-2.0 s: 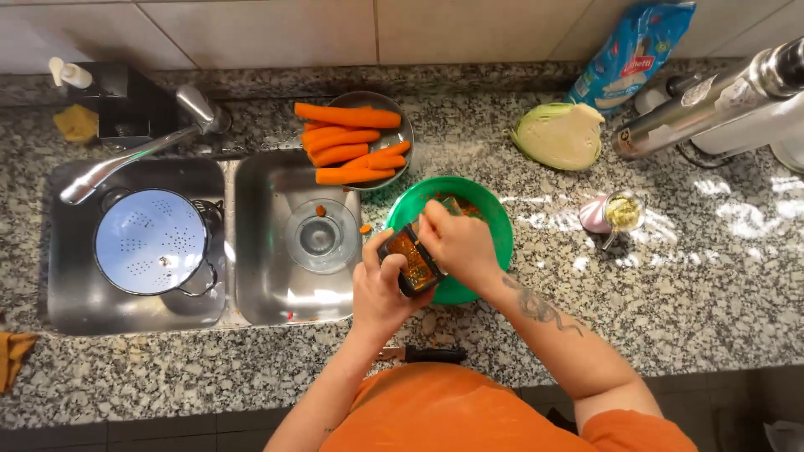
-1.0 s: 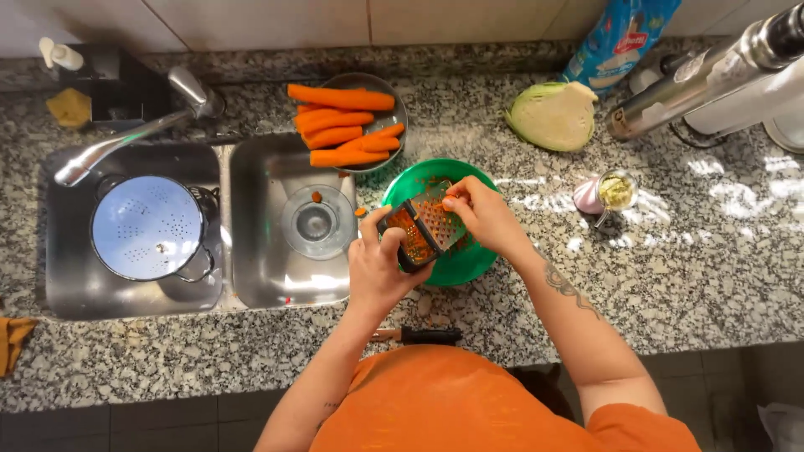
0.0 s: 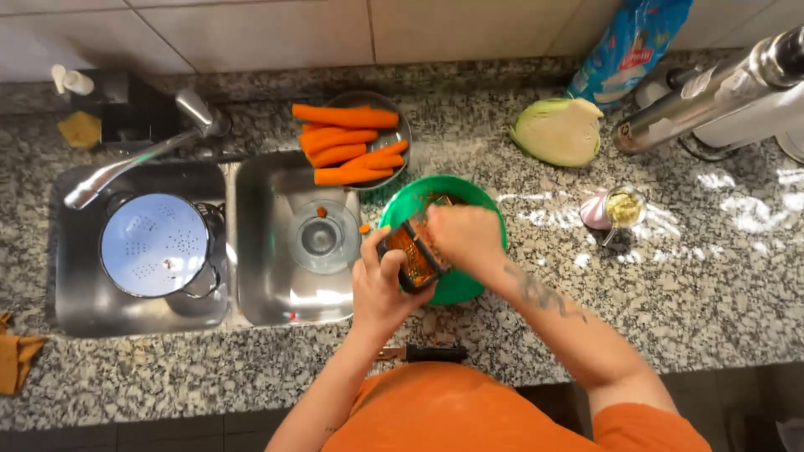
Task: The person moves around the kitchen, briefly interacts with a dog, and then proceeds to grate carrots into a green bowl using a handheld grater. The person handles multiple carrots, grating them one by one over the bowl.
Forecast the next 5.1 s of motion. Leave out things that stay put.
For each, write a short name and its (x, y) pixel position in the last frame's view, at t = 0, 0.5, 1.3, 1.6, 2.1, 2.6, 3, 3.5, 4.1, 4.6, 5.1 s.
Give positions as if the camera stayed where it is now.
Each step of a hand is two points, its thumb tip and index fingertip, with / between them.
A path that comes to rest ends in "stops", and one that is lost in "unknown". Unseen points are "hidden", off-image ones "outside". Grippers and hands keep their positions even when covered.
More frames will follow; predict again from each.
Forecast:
small carrot stub: hidden hidden hidden hidden (434, 238) (436, 238) (418, 232) (277, 249) stops
short peeled carrot: (383, 162) (383, 162) (383, 162) (383, 162) (383, 162) (383, 162) (383, 162) (380, 159) (459, 199) (447, 237) (449, 217)
right hand: (431, 212)/(445, 229) (438, 208)/(454, 229) (429, 215)/(449, 233) (425, 217)/(445, 237) (444, 233)/(441, 220) (447, 238)/(438, 226) (442, 221)/(429, 215) (378, 167)/(376, 150) (451, 201)/(445, 190) (428, 220)/(448, 227) (431, 208)/(449, 216)

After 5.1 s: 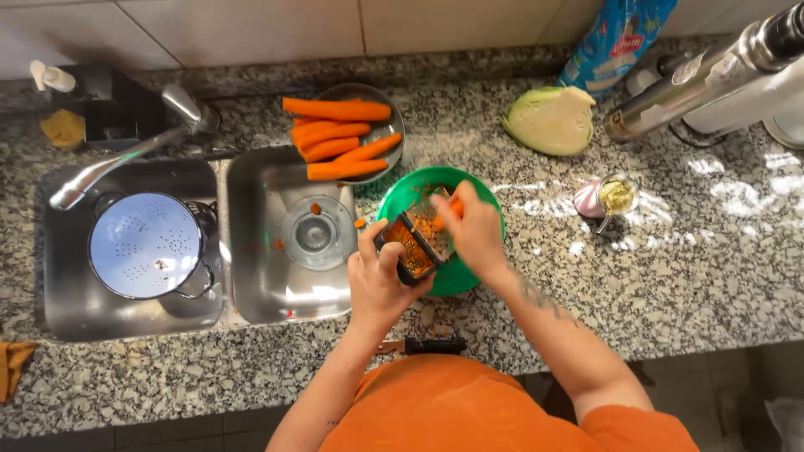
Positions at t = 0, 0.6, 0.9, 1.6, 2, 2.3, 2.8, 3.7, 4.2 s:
short peeled carrot: (448, 211) (435, 223) (435, 222) (454, 201) (433, 215) (428, 212) (435, 222) (439, 212) (426, 217)
right hand: (431, 203)/(449, 210) (427, 200)/(441, 212) (422, 204)/(436, 213) (436, 196)/(446, 200) (422, 197)/(432, 200) (419, 205)/(429, 205) (424, 212)/(436, 219) (436, 198)/(461, 218) (425, 205)/(448, 219)

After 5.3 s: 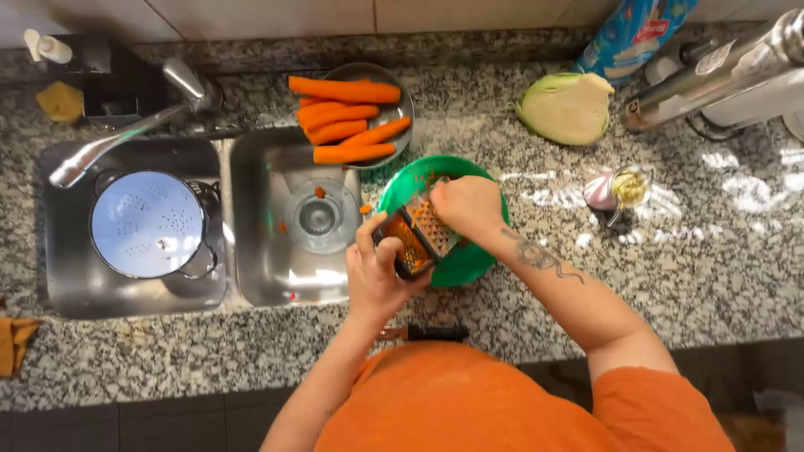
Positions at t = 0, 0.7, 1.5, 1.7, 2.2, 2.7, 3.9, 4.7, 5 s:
metal box grater with black handle: (417, 234) (420, 237) (425, 236) (424, 236) (422, 233) (423, 236) (430, 237) (421, 242) (433, 237)
short peeled carrot: hidden hidden hidden hidden hidden hidden (453, 221) (312, 214) (312, 214)
long peeled carrot: (353, 153) (353, 153) (353, 153) (353, 153) (353, 153) (353, 153) (353, 153) (342, 157) (391, 132)
right hand: (434, 191)/(453, 212) (433, 204)/(457, 225) (447, 202)/(466, 225) (445, 204)/(465, 226) (439, 203)/(459, 227) (437, 208)/(459, 228) (452, 231)/(453, 218) (335, 180)/(344, 150) (384, 159)/(413, 141)

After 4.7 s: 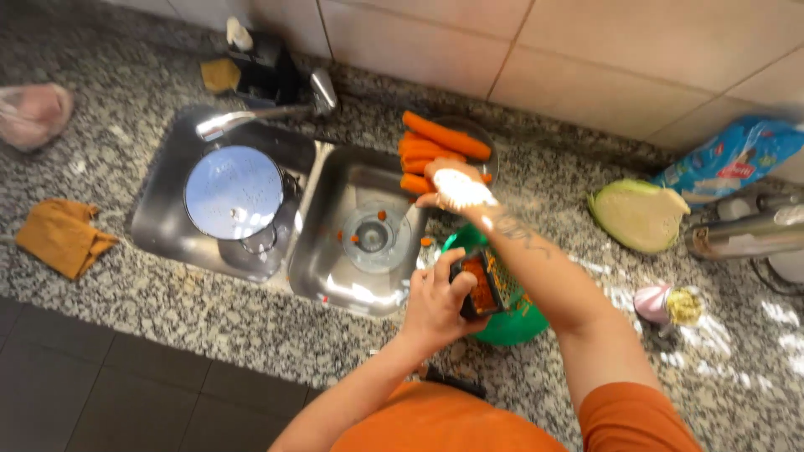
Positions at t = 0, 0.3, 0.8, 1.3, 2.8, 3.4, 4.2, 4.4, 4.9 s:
long peeled carrot: (430, 186) (486, 178) (554, 273) (540, 278) (553, 266) (550, 265) (542, 270) (534, 270) (515, 286)
right hand: (415, 203)/(430, 181) (471, 198)/(499, 192) (544, 265)/(560, 278) (523, 267)/(542, 278) (547, 248)/(555, 261) (529, 240)/(538, 277) (534, 244)/(540, 275) (536, 251)/(539, 282) (541, 256)/(544, 290)

